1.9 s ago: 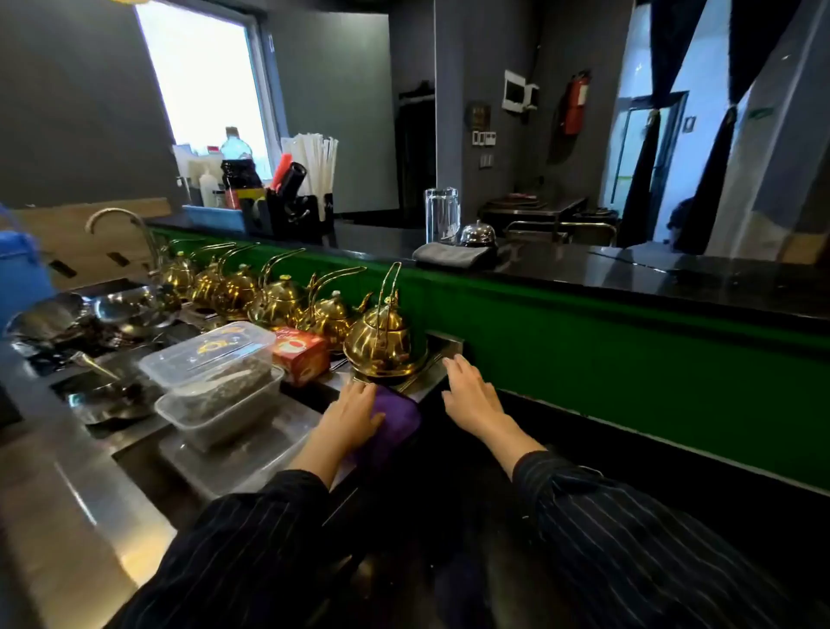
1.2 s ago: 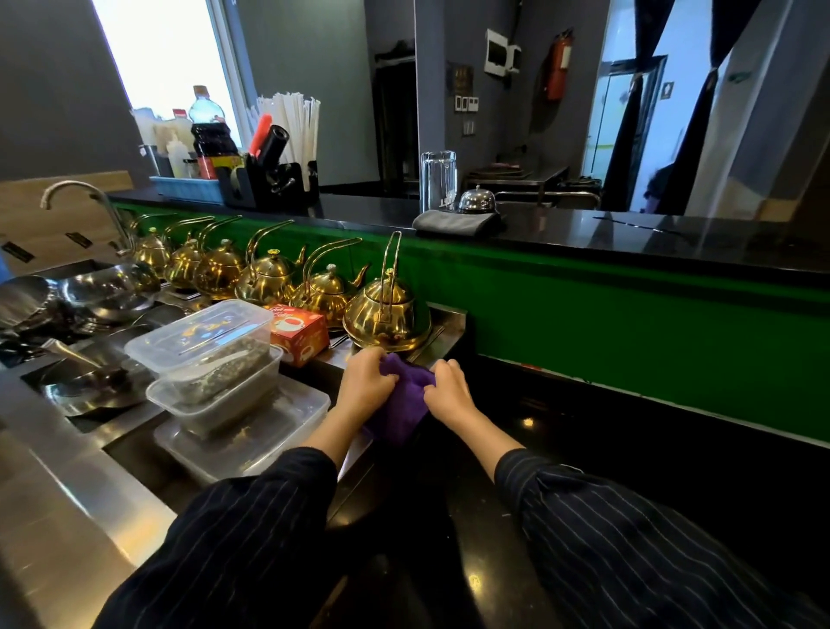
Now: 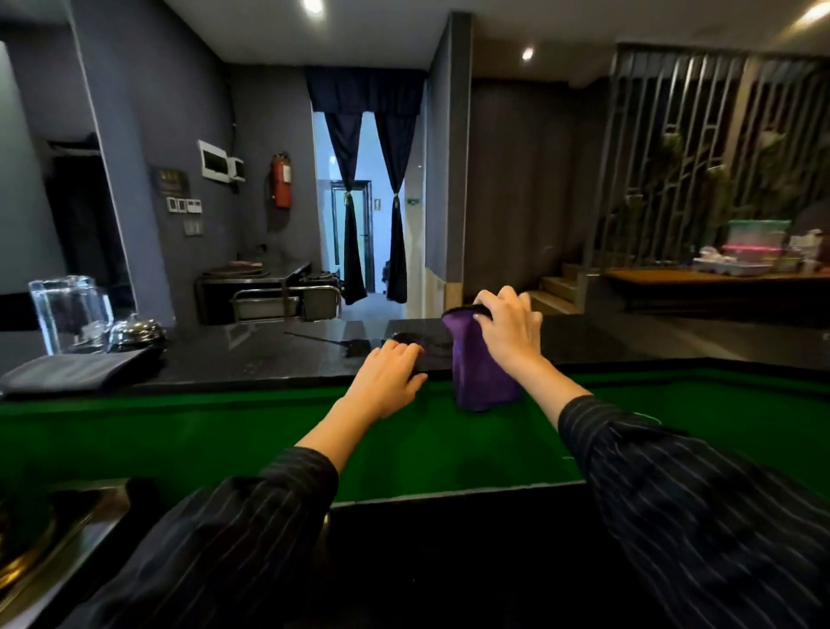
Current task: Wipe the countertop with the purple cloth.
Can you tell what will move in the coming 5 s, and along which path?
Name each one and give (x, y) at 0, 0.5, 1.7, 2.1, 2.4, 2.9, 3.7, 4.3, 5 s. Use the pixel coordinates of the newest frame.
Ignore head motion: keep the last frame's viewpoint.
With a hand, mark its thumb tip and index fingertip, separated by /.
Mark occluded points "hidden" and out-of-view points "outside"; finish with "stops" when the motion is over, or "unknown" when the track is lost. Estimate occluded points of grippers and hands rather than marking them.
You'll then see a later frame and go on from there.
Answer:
purple cloth: (477, 363) (471, 366) (459, 338) (436, 336) (399, 339) (372, 342) (370, 340) (309, 332) (342, 355)
left hand: (423, 374)/(417, 353) (420, 376)/(420, 353) (422, 372)/(426, 346) (353, 364)/(330, 332) (357, 373)/(327, 341) (358, 373)/(325, 356) (307, 355)/(302, 350) (259, 353)/(276, 347) (294, 364)/(306, 353)
right hand: (478, 311)/(479, 303) (452, 328)/(461, 312) (431, 333)/(434, 326) (420, 323)/(416, 335) (388, 319)/(383, 327) (363, 324)/(354, 331) (360, 334)/(356, 332) (304, 318)/(296, 326) (316, 352)/(302, 351)

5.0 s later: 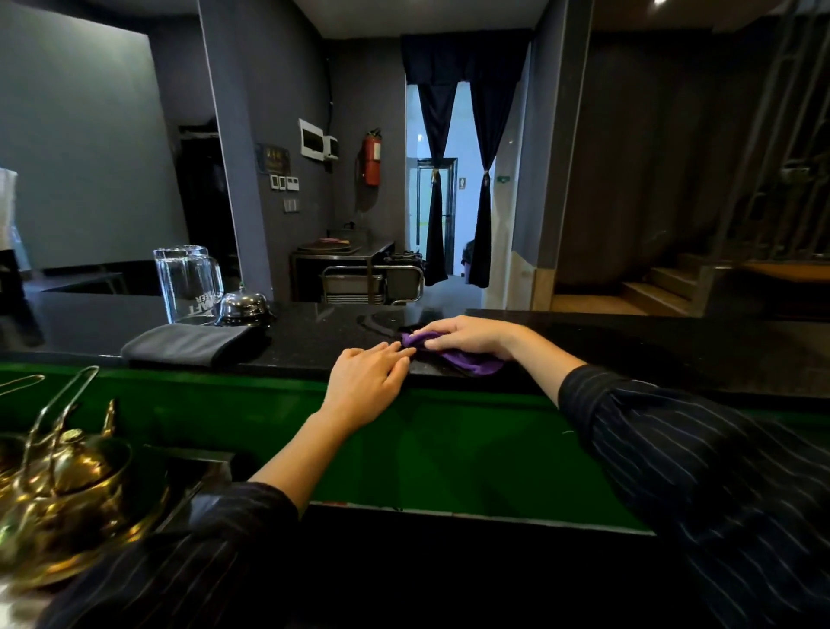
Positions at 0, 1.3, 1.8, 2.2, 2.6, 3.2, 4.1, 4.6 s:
purple cloth: (456, 351) (399, 338) (510, 346) (592, 340) (589, 332) (565, 332) (584, 344) (384, 328)
left hand: (405, 358)/(416, 345) (380, 373)/(358, 345) (470, 344)/(459, 318) (494, 341)/(487, 324) (484, 345)/(468, 317) (459, 342)/(449, 350) (359, 360)/(336, 341) (353, 376)/(337, 343)
right hand: (427, 345)/(410, 341) (365, 335)/(362, 323) (470, 341)/(463, 328) (547, 335)/(568, 323) (554, 320)/(562, 313) (531, 319)/(534, 321) (528, 324)/(553, 327) (351, 324)/(361, 315)

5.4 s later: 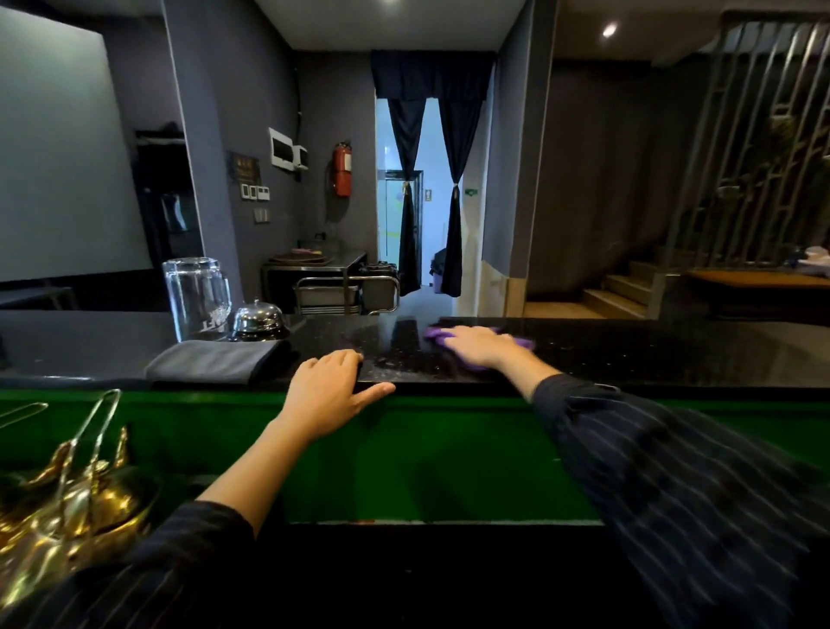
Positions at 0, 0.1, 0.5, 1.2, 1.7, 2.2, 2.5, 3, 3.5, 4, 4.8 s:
purple cloth: (477, 346) (525, 346) (405, 350) (390, 357) (645, 384) (674, 381) (683, 354) (564, 339) (608, 336) (472, 345) (429, 370)
left hand: (393, 386)/(360, 361) (389, 387)/(359, 361) (375, 384)/(357, 364) (332, 411)/(349, 361) (393, 433)/(399, 361) (558, 390)/(543, 362) (571, 380)/(549, 357) (601, 380)/(554, 350) (508, 392)/(460, 346) (463, 390)/(424, 333) (377, 385)/(355, 365)
right hand: (446, 335)/(452, 333) (492, 340)/(503, 335) (362, 344)/(368, 336) (355, 347)/(355, 343) (605, 364)/(608, 364) (643, 352)/(631, 344) (649, 338)/(644, 331) (537, 334)/(528, 325) (572, 326)/(575, 321) (447, 333)/(445, 328) (395, 356)/(393, 342)

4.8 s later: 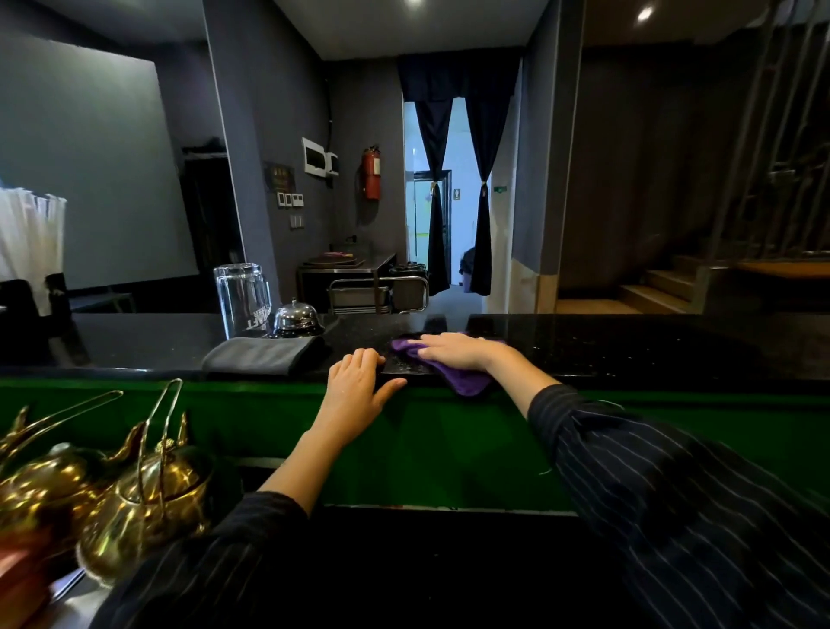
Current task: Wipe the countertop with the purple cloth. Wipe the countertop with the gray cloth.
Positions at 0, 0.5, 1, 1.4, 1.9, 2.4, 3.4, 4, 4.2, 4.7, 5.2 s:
purple cloth: (451, 363) (452, 353) (466, 381) (550, 397) (560, 429) (607, 437) (315, 538) outside outside outside outside
left hand: (403, 376)/(382, 358) (392, 402)/(381, 352) (396, 400)/(381, 367) (504, 399)/(511, 360) (547, 404)/(559, 405) (619, 446)/(596, 432) (292, 550)/(282, 559) outside/(165, 611) outside/(152, 610) (208, 416)/(219, 375) (230, 379)/(247, 350)
right hand: (419, 349)/(418, 338) (417, 348)/(421, 337) (447, 392)/(433, 357) (550, 386)/(510, 375) (634, 400)/(621, 410) (623, 376)/(614, 376) (319, 512)/(332, 509) outside/(168, 595) outside/(203, 592) (277, 383)/(278, 355) (290, 381)/(289, 351)

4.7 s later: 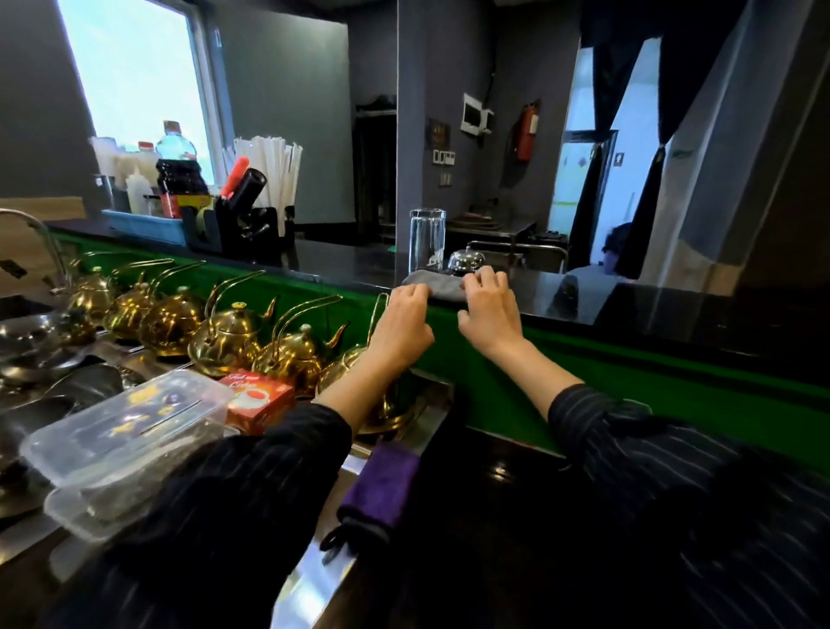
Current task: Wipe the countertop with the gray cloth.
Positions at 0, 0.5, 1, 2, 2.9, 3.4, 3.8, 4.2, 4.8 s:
gray cloth: (441, 285) (452, 291) (560, 263) outside outside outside outside outside (709, 331)
left hand: (418, 321)/(426, 292) (420, 301)/(434, 281) (526, 292)/(514, 282) outside outside outside outside (826, 344)/(798, 342) (698, 354)/(698, 331)
right hand: (466, 308)/(469, 286) (468, 311)/(468, 287) (595, 258)/(600, 258) outside (802, 318)/(796, 305) (787, 307)/(787, 297) outside outside/(826, 326) (688, 319)/(685, 307)

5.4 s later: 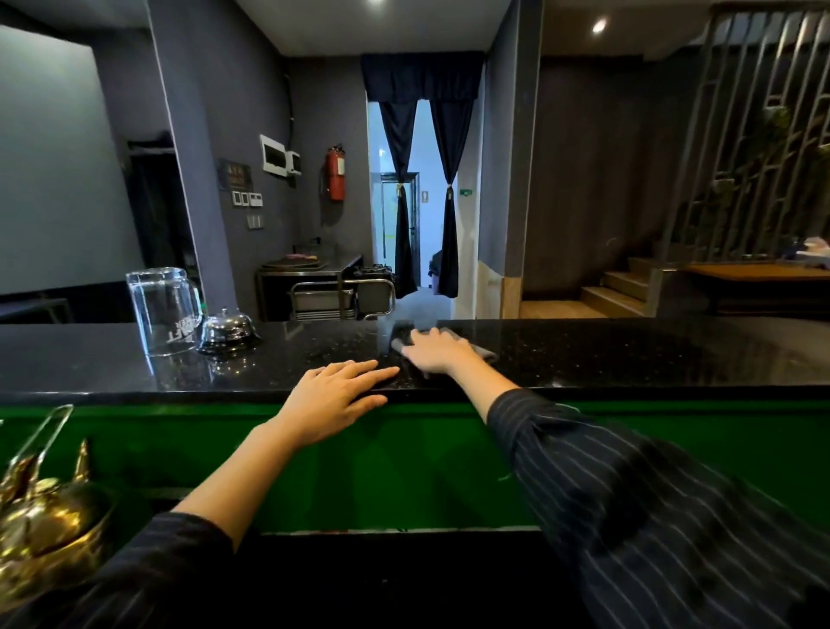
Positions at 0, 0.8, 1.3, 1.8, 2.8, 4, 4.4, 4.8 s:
gray cloth: (441, 351) (381, 339) (360, 343) (392, 347) (372, 356) (548, 370) (496, 375) (665, 370)
left hand: (386, 400)/(400, 361) (362, 396)/(386, 365) (356, 401)/(372, 362) (277, 466)/(287, 367) (208, 469)/(252, 381) (396, 439)/(387, 364) (406, 421)/(400, 372) (555, 375)/(532, 357)
right hand: (401, 345)/(422, 336) (358, 343)/(362, 327) (326, 347)/(330, 331) (350, 343)/(374, 329) (348, 351)/(353, 337) (513, 354)/(503, 338) (458, 373)/(455, 353) (630, 354)/(612, 339)

